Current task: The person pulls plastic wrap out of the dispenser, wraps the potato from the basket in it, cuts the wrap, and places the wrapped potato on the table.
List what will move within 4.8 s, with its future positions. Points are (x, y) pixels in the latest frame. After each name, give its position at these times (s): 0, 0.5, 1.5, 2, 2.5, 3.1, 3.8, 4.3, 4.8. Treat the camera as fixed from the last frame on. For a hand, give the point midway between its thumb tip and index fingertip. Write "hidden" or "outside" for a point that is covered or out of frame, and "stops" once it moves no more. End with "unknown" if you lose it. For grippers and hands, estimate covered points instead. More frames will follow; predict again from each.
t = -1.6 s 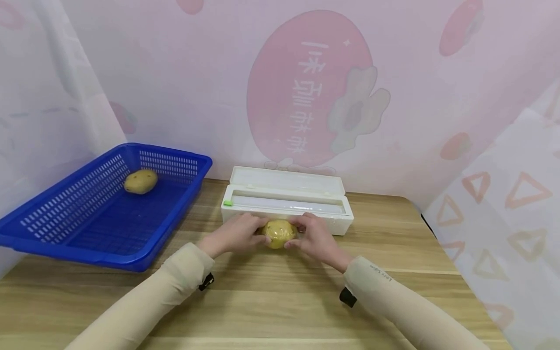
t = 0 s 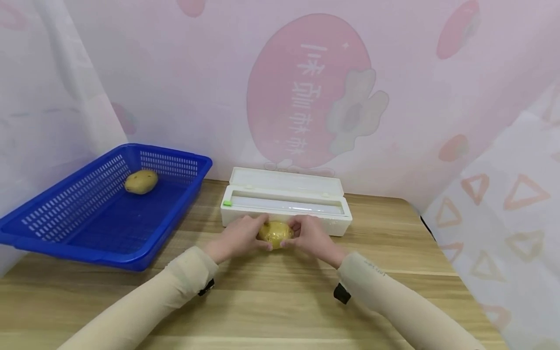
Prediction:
clear plastic wrap sheet: (279, 228) (276, 230) (265, 233) stops
green slide cutter: (227, 203) (227, 203) (227, 203) (227, 203) (227, 203) (225, 203) (226, 203) (233, 204) (251, 205)
left hand: (260, 236) (259, 232) (232, 201) (231, 202) (228, 206) stops
right hand: (272, 236) (274, 237) (251, 207) (233, 200) (220, 200) (219, 203) (221, 205) (226, 205) (244, 207)

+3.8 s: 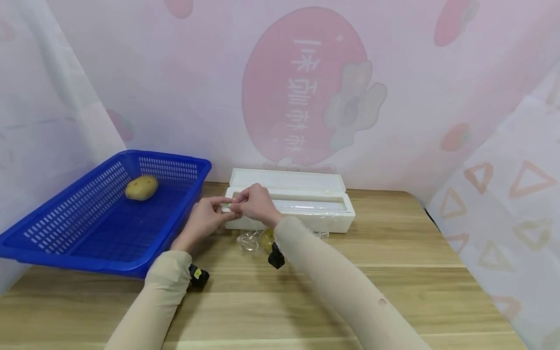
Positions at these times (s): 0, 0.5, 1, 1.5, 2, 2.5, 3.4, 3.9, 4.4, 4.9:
clear plastic wrap sheet: (259, 239) (259, 239) (259, 239) (259, 239) (259, 239) (259, 239) (291, 220) (292, 222) (293, 225) (291, 231)
green slide cutter: (227, 205) (235, 206) (253, 207) (302, 208) (334, 209) (349, 210) stops
left hand: (229, 207) (229, 208) (230, 210) (229, 210) (230, 208) (231, 209) (234, 210) (235, 217) (234, 225) (243, 240)
right hand: (222, 207) (228, 207) (246, 208) (293, 211) (326, 212) (339, 212) (326, 221) (329, 226) (325, 234) (319, 244)

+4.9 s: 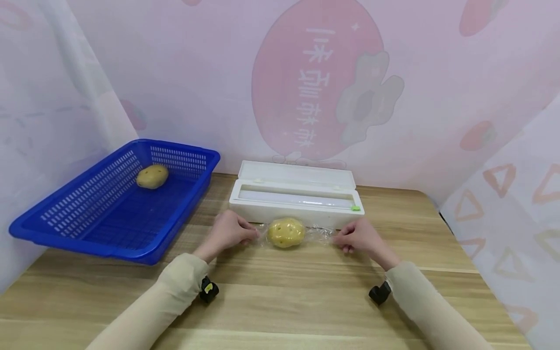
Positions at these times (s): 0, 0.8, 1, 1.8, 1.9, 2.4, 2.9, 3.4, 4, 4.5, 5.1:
clear plastic wrap sheet: (292, 233) (293, 234) (294, 234) (298, 231) (297, 232) (303, 244) (298, 262) (296, 264) (295, 264) (295, 263) (304, 264)
left hand: (248, 234) (246, 231) (246, 233) (271, 221) (271, 220) (274, 226) (275, 229) (275, 230) (276, 229) (274, 229) (283, 259)
right hand: (324, 241) (325, 241) (327, 241) (301, 217) (300, 218) (292, 223) (284, 231) (280, 235) (280, 235) (283, 231) (292, 237)

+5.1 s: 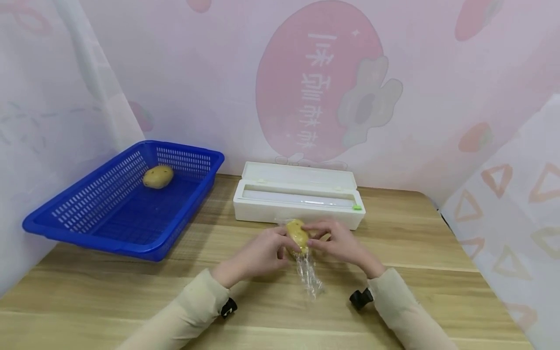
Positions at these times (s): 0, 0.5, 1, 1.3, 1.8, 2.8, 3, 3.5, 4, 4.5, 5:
clear plastic wrap sheet: (304, 261) (306, 260) (306, 262) (306, 261) (301, 243) (291, 243) (288, 244) (292, 242) stops
left hand: (285, 257) (290, 272) (290, 275) (291, 270) (286, 244) (278, 238) (274, 235) (278, 230) (279, 241) stops
right hand: (294, 235) (295, 234) (299, 232) (300, 234) (295, 244) (284, 235) (279, 236) (282, 238) stops

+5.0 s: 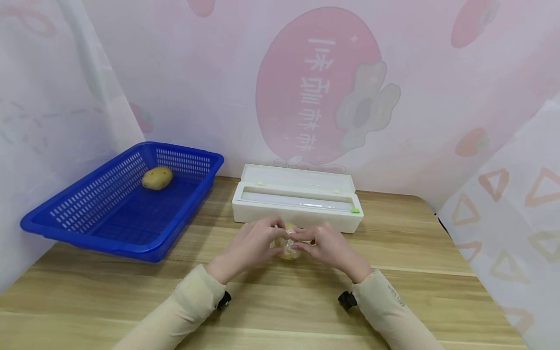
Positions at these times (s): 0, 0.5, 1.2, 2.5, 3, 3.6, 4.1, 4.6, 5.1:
yellow potato: (290, 243) (289, 243) (290, 245) (302, 248) (306, 251) (305, 244) (300, 245) (301, 247) (300, 258)
clear plastic wrap sheet: (290, 243) (289, 242) (290, 247) (301, 257) (303, 259) (304, 247) (300, 241) (300, 242) (300, 254)
left hand: (278, 243) (274, 247) (268, 235) (277, 248) (289, 266) (287, 247) (285, 238) (284, 242) (286, 246)
right hand: (280, 241) (282, 239) (284, 231) (290, 232) (296, 232) (300, 234) (286, 248) stops

